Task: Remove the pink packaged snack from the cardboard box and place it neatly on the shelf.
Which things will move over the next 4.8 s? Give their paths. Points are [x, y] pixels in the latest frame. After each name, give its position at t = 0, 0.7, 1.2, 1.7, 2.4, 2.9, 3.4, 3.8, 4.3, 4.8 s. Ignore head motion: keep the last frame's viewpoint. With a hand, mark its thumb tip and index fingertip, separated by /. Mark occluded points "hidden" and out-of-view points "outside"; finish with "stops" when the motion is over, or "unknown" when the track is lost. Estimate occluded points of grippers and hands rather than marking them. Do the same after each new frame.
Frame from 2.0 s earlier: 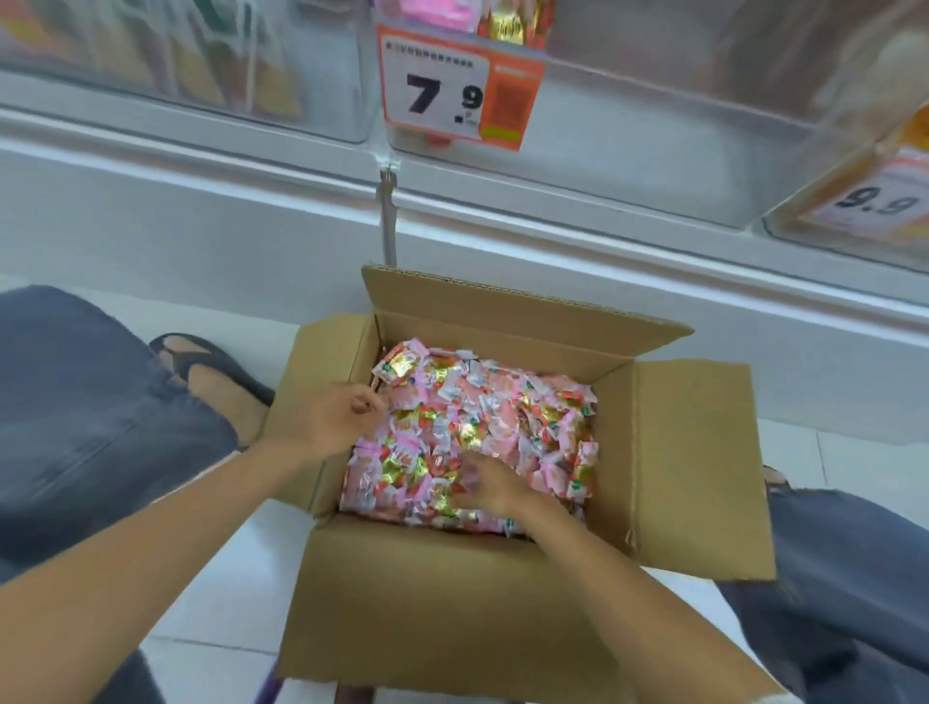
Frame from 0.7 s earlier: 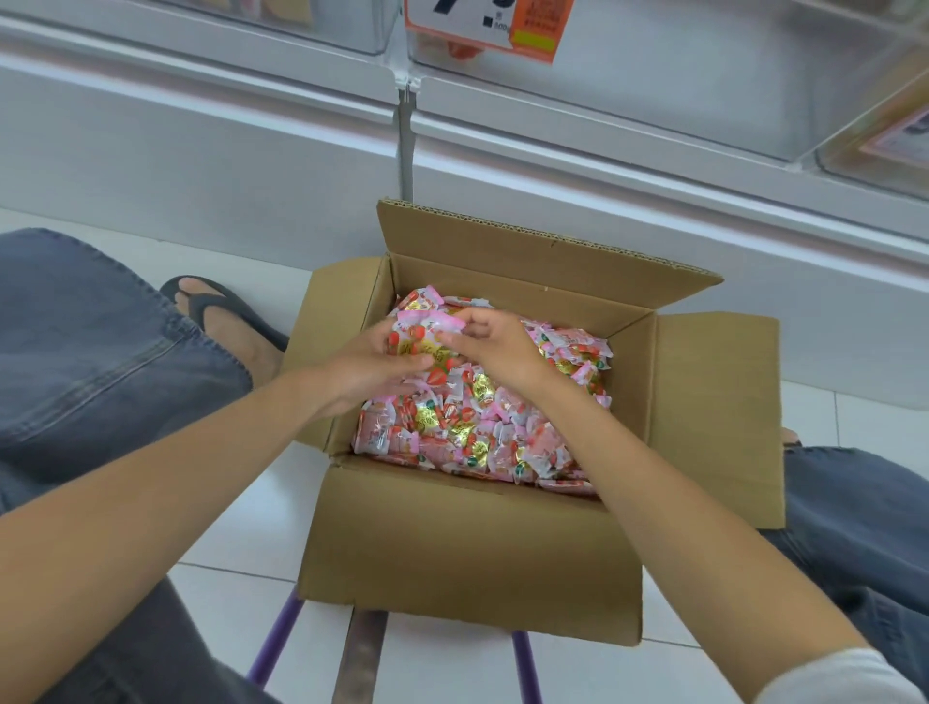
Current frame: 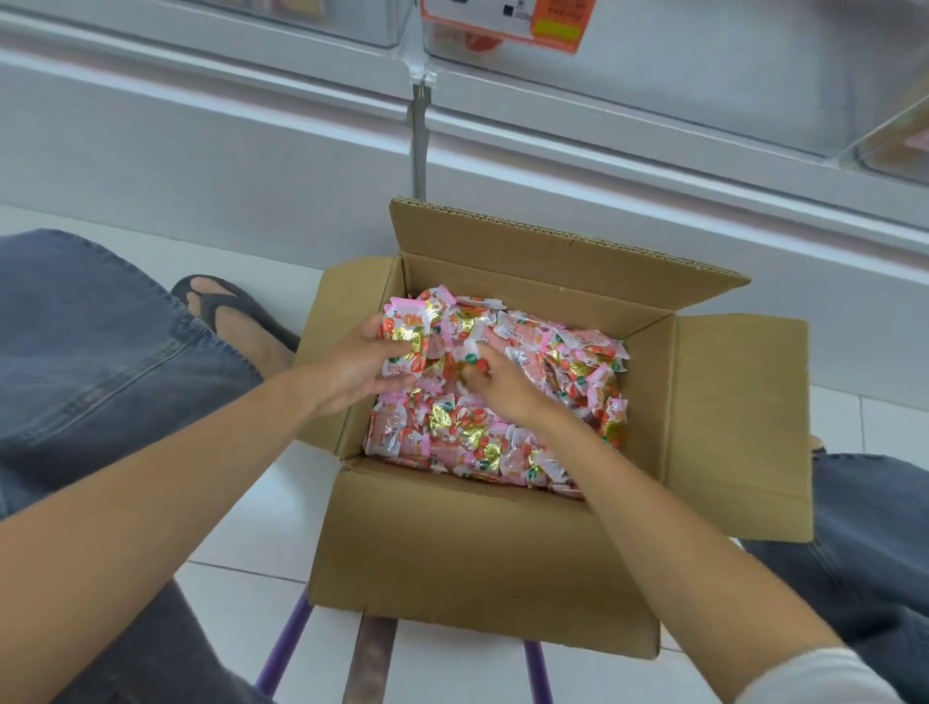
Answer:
bunch of pink snack packets: [404, 340] [516, 227] outside outside outside outside outside outside hidden hidden
left hand: [413, 350]/[415, 319] [523, 258]/[542, 215] outside outside outside outside outside [472, 282]/[474, 280] [404, 353]/[409, 353] [457, 402]/[461, 354]
right hand: [463, 370]/[457, 355] [500, 185]/[545, 121] outside outside outside outside outside [543, 309]/[539, 295] [442, 415]/[454, 405] [468, 363]/[467, 372]

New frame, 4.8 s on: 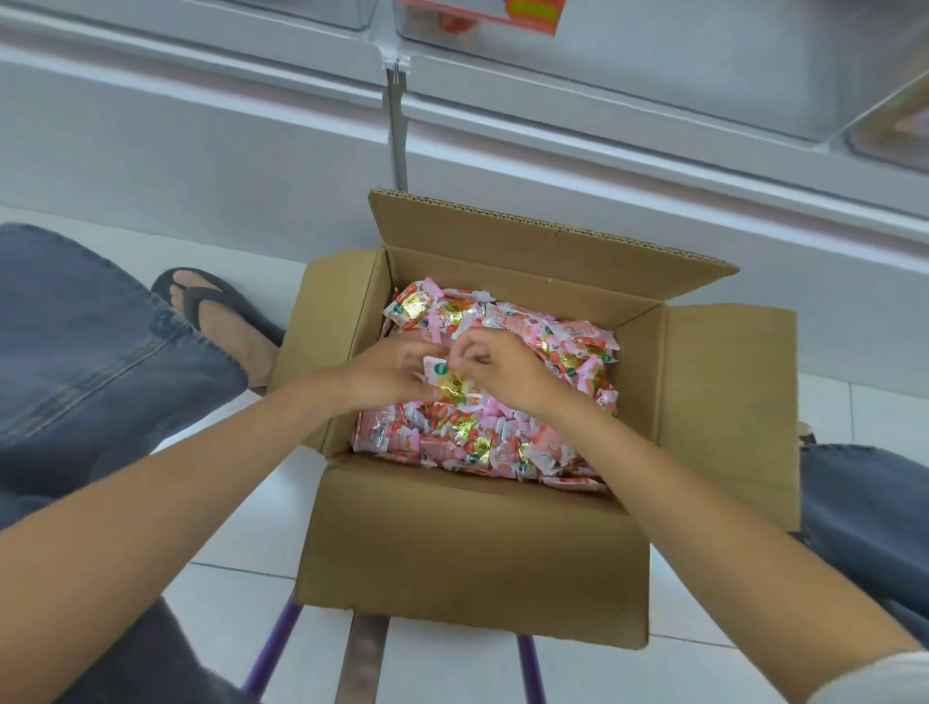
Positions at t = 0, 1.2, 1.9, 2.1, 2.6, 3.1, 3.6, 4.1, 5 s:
bunch of pink snack packets: [447, 379] [425, 352] [414, 347] [445, 344] [415, 343] [417, 348] [420, 359] [450, 330] outside
left hand: [444, 398]/[448, 349] [435, 374]/[423, 337] [423, 364]/[426, 329] [461, 363]/[456, 343] [430, 363]/[426, 344] [435, 360]/[436, 341] [436, 370]/[436, 349] [442, 308]/[441, 301] outside
right hand: [455, 358]/[454, 368] [465, 402]/[452, 393] [483, 353]/[485, 345] [458, 342]/[470, 336] [478, 464]/[469, 454] [483, 470]/[470, 464] [472, 480]/[468, 474] [483, 328]/[475, 302] outside

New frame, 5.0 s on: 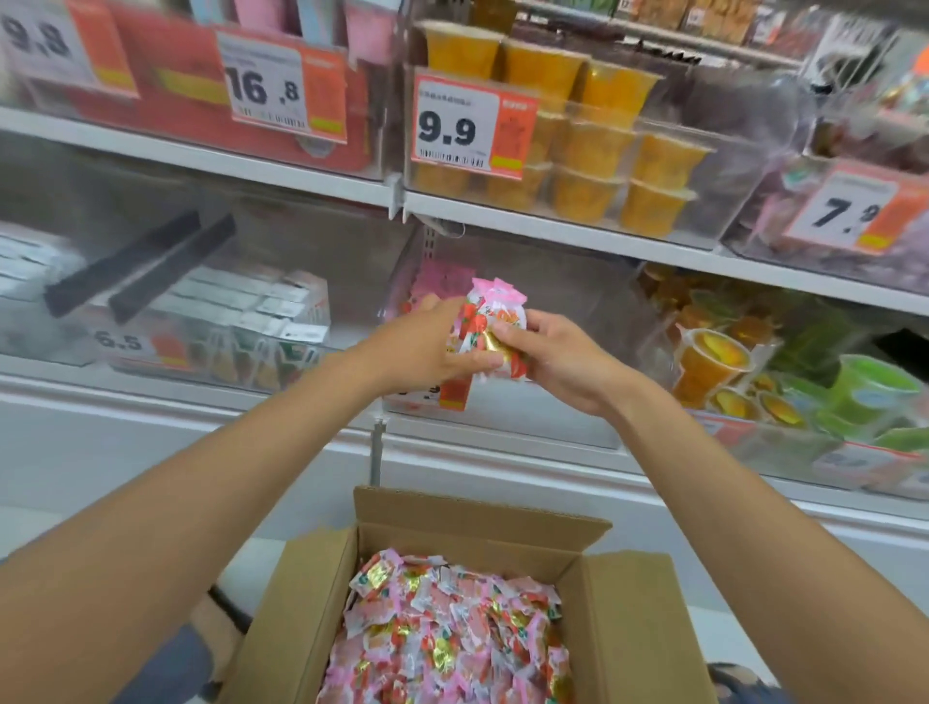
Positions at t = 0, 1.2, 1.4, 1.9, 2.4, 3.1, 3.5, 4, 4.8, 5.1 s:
bunch of pink snack packets: [492, 329] [462, 350] [464, 347] [459, 356] [457, 363] stops
left hand: [503, 360]/[485, 315] [455, 351]/[467, 319] [458, 370]/[459, 331] [460, 349]/[461, 326] [457, 357]/[467, 331] [452, 360]/[459, 329] [452, 362]/[459, 332] [454, 364]/[460, 336] [456, 353]/[468, 337] [452, 367]/[464, 335]
right hand: [490, 329]/[478, 337] [449, 374]/[453, 336] [451, 373]/[455, 341] [461, 378]/[460, 352] [472, 380]/[459, 362] [475, 278]/[439, 301] [479, 365]/[457, 334] [470, 374]/[463, 354] [470, 378]/[457, 359] [471, 384]/[462, 368]

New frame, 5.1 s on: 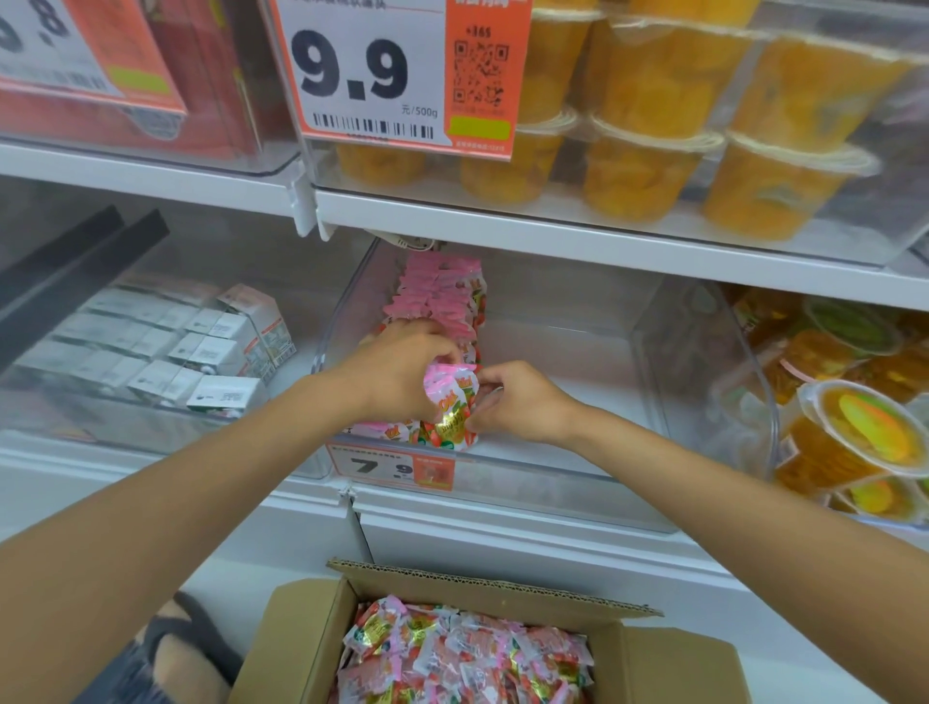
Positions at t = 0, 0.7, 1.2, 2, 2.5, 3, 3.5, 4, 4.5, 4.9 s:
left hand: [442, 413]/[460, 363] [443, 388]/[450, 343] [396, 644]/[389, 631] outside outside/[400, 703] outside outside/[416, 689] outside/[432, 691] outside/[376, 689] outside/[388, 683]
right hand: [470, 431]/[458, 408] [495, 410]/[491, 378] [494, 684]/[489, 646] outside/[528, 694] outside outside outside outside/[449, 694] outside/[443, 691] outside

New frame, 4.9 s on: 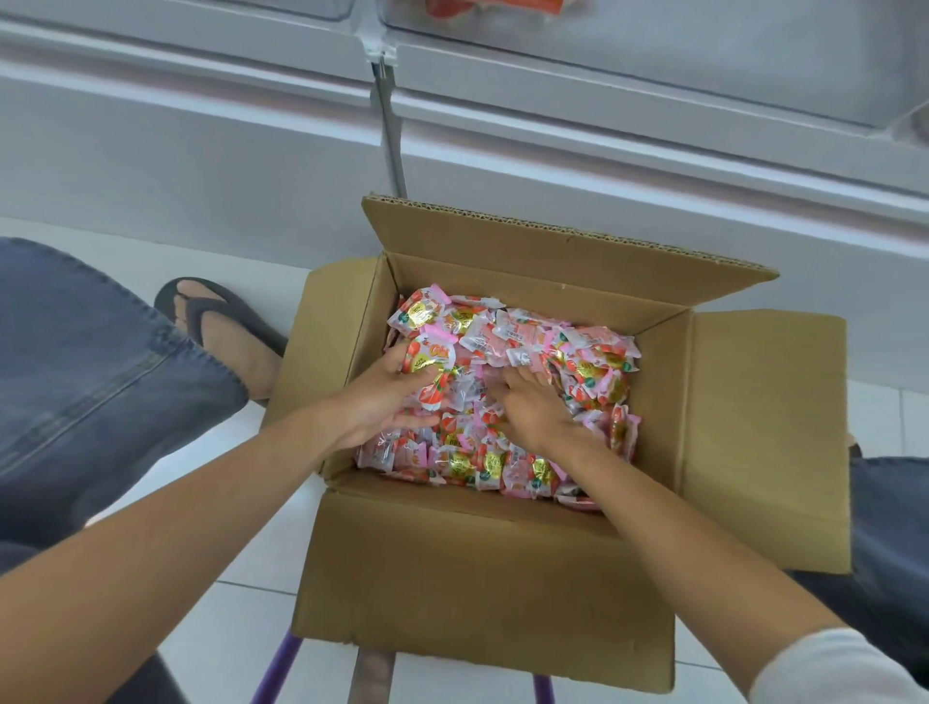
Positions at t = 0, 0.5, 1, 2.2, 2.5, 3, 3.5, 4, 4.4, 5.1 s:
bunch of pink snack packets: [431, 369] [468, 290] outside outside outside outside outside outside outside outside
left hand: [440, 374]/[437, 349] [442, 296]/[464, 278] outside outside outside outside outside outside outside [423, 378]/[436, 374]
right hand: [506, 420]/[486, 387] [499, 304]/[511, 300] [584, 16]/outside outside outside outside outside outside outside [537, 432]/[533, 394]

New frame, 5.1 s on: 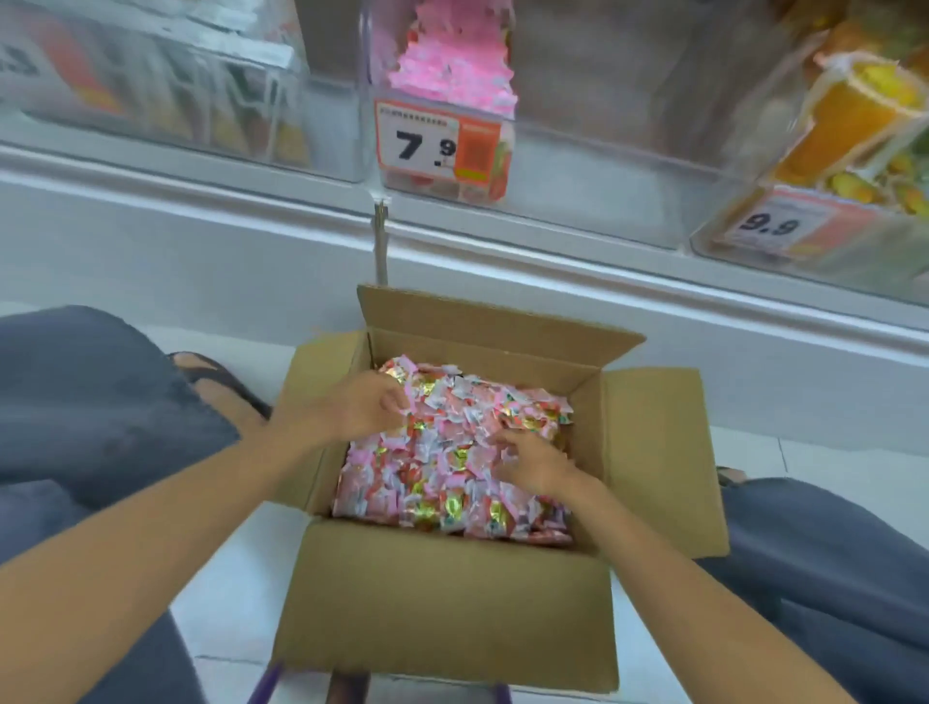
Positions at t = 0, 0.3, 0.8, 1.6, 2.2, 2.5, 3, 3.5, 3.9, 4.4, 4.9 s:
pink snack packet: hidden hidden hidden [424, 434] [404, 423] [426, 440] [451, 364] [515, 109] [498, 106] [489, 114] [486, 128]
left hand: [399, 422]/[409, 419] [385, 455]/[391, 451] [407, 468]/[413, 463] [423, 439]/[429, 421] [411, 425]/[407, 423] [425, 443]/[405, 435] [451, 398]/[454, 366] [493, 146]/[476, 91] [462, 46]/[477, 14] [470, 108]/[480, 75] [498, 118]/[504, 102]
right hand: [491, 474]/[487, 444] [485, 507]/[469, 477] [483, 514]/[470, 473] [445, 431]/[432, 434] [453, 495]/[448, 468] [460, 466]/[456, 471] [467, 343]/[457, 340] [531, 88]/[531, 100] [502, 99]/[520, 108] [525, 112]/[519, 105] [502, 132]/[496, 126]

